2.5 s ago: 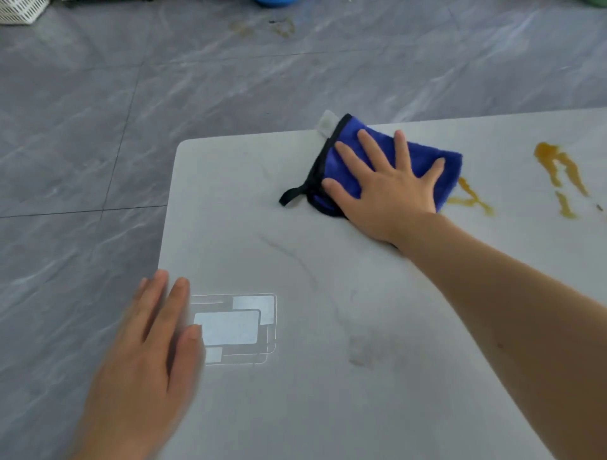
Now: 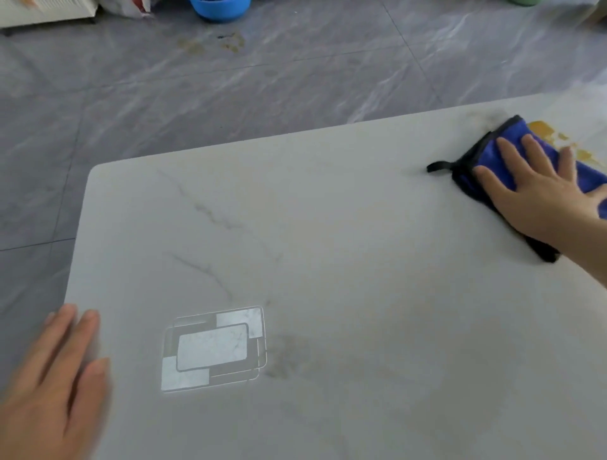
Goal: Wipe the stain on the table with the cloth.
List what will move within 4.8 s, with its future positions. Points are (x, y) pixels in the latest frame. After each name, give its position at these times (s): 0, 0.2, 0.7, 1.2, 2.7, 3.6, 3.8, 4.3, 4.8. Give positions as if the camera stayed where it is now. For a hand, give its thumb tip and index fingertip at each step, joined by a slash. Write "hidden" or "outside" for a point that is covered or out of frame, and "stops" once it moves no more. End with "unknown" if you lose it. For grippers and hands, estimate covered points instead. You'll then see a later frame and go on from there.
blue cloth with black trim: (533, 182) (552, 217) (554, 216) (553, 219) (534, 179) outside outside outside outside
left hand: (128, 354)/(100, 319) (111, 362)/(93, 317) (100, 366)/(89, 310) (181, 328)/(154, 284) (504, 257)/(439, 242) (518, 257)/(444, 233) (512, 259)/(444, 236) (506, 269)/(456, 228) (514, 266)/(436, 238)
right hand: (477, 170)/(499, 143) (490, 208)/(508, 174) (486, 205)/(506, 172) (487, 205)/(505, 171) (495, 198)/(474, 154) (598, 120)/(595, 93) outside outside outside

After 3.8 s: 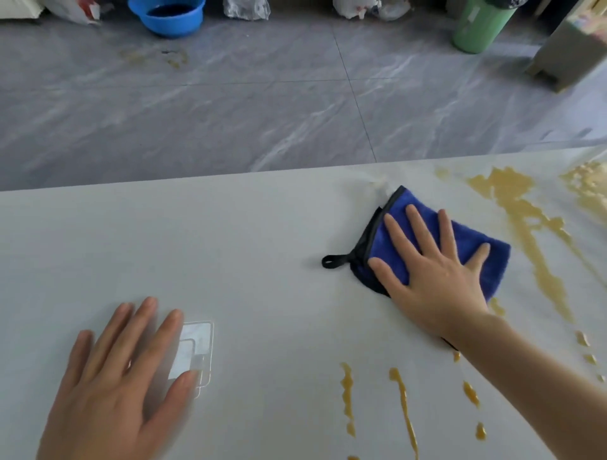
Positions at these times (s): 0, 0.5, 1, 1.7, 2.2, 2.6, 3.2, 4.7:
blue cloth with black trim: (432, 258) (500, 251) (560, 250) (518, 324) (415, 292) (334, 339) (318, 436) outside
right hand: (376, 258)/(390, 212) (444, 239)/(460, 205) (510, 228)/(527, 203) (452, 318)/(462, 272) (354, 300)/(369, 248) (270, 366)/(283, 303) outside/(261, 397) (569, 436)/(596, 381)

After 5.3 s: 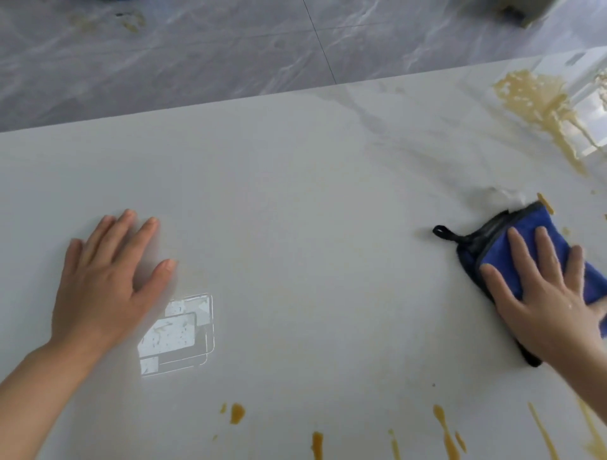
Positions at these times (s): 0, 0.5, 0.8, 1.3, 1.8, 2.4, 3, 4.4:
blue cloth with black trim: (533, 277) (338, 304) (259, 452) (361, 431) (463, 383) (581, 352) (578, 384) (390, 428)
left hand: (166, 262)/(153, 226) (166, 264)/(152, 222) (167, 262)/(153, 221) (166, 262)/(153, 220) (166, 263)/(152, 219) (163, 258)/(150, 220) (167, 264)/(150, 226) outside
right hand: (487, 266)/(509, 230) (266, 337)/(287, 277) outside/(191, 429) outside/(301, 395) (386, 396)/(407, 339) (511, 332)/(538, 286) (509, 365)/(535, 316) outside/(325, 376)

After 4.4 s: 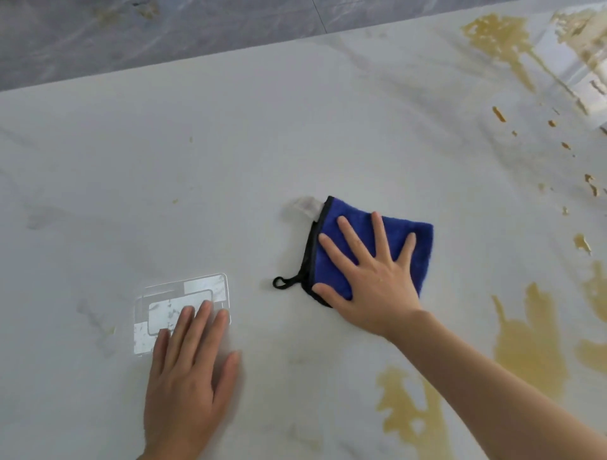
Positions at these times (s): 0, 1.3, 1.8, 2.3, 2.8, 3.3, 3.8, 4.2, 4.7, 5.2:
blue cloth with black trim: (368, 256) (424, 283) (469, 264) (507, 284) (502, 320) (327, 436) outside (384, 410) (447, 350) (469, 381)
left hand: (236, 343)/(224, 317) (241, 352)/(223, 312) (242, 351)/(210, 323) (255, 350)/(230, 317) (238, 349)/(220, 313) (241, 352)/(219, 313) (231, 357)/(219, 311) (232, 355)/(219, 312) (231, 353)/(218, 311) (229, 351)/(218, 310)
right hand: (315, 283)/(322, 233) (364, 306)/(373, 256) (412, 280)/(419, 235) (452, 303)/(450, 261) (438, 338)/(442, 292) outside/(273, 415) outside (317, 441)/(330, 377) (384, 373)/(393, 316) (407, 409)/(409, 350)

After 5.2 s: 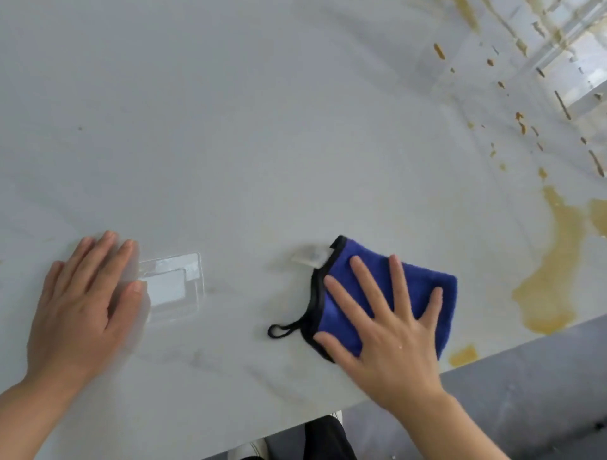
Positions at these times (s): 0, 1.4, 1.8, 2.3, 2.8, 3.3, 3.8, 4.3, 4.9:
blue cloth with black trim: (381, 305) (535, 280) (536, 280) (526, 279) (552, 257) outside outside outside outside
left hand: (134, 282)/(130, 245) (138, 285)/(144, 258) (369, 268)/(340, 247) (457, 212)/(428, 203) (469, 217)/(437, 199) (475, 213)/(441, 193) (479, 210)/(439, 191) (477, 214)/(437, 197) (475, 214)/(440, 193)
right hand: (318, 333)/(330, 282) (469, 281)/(486, 236) (476, 278)/(474, 243) (468, 271)/(464, 252) (492, 265)/(498, 229) (567, 269)/(550, 234) (603, 239)/(594, 215) outside outside

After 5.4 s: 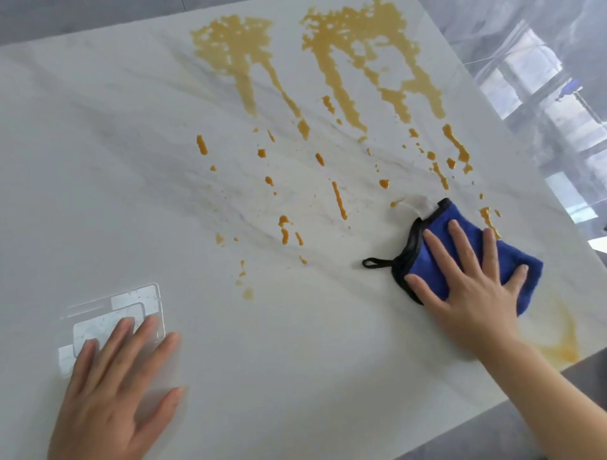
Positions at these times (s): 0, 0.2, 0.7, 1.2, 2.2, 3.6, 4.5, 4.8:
blue cloth with black trim: (467, 266) (499, 297) (535, 288) (516, 261) (348, 271) (357, 223) (393, 199) (412, 174)
left hand: (180, 377)/(175, 332) (177, 375)/(175, 332) (180, 377)/(176, 335) (183, 380)/(188, 323) (179, 377)/(174, 333) (177, 375)/(173, 333) (181, 374)/(182, 325) (182, 376)/(169, 338)
right hand: (408, 274)/(427, 229) (441, 293)/(467, 249) (484, 277)/(509, 240) (460, 257)/(478, 219) (293, 305)/(306, 254) (298, 241)/(324, 195) (339, 217)/(353, 173) (364, 186)/(380, 149)

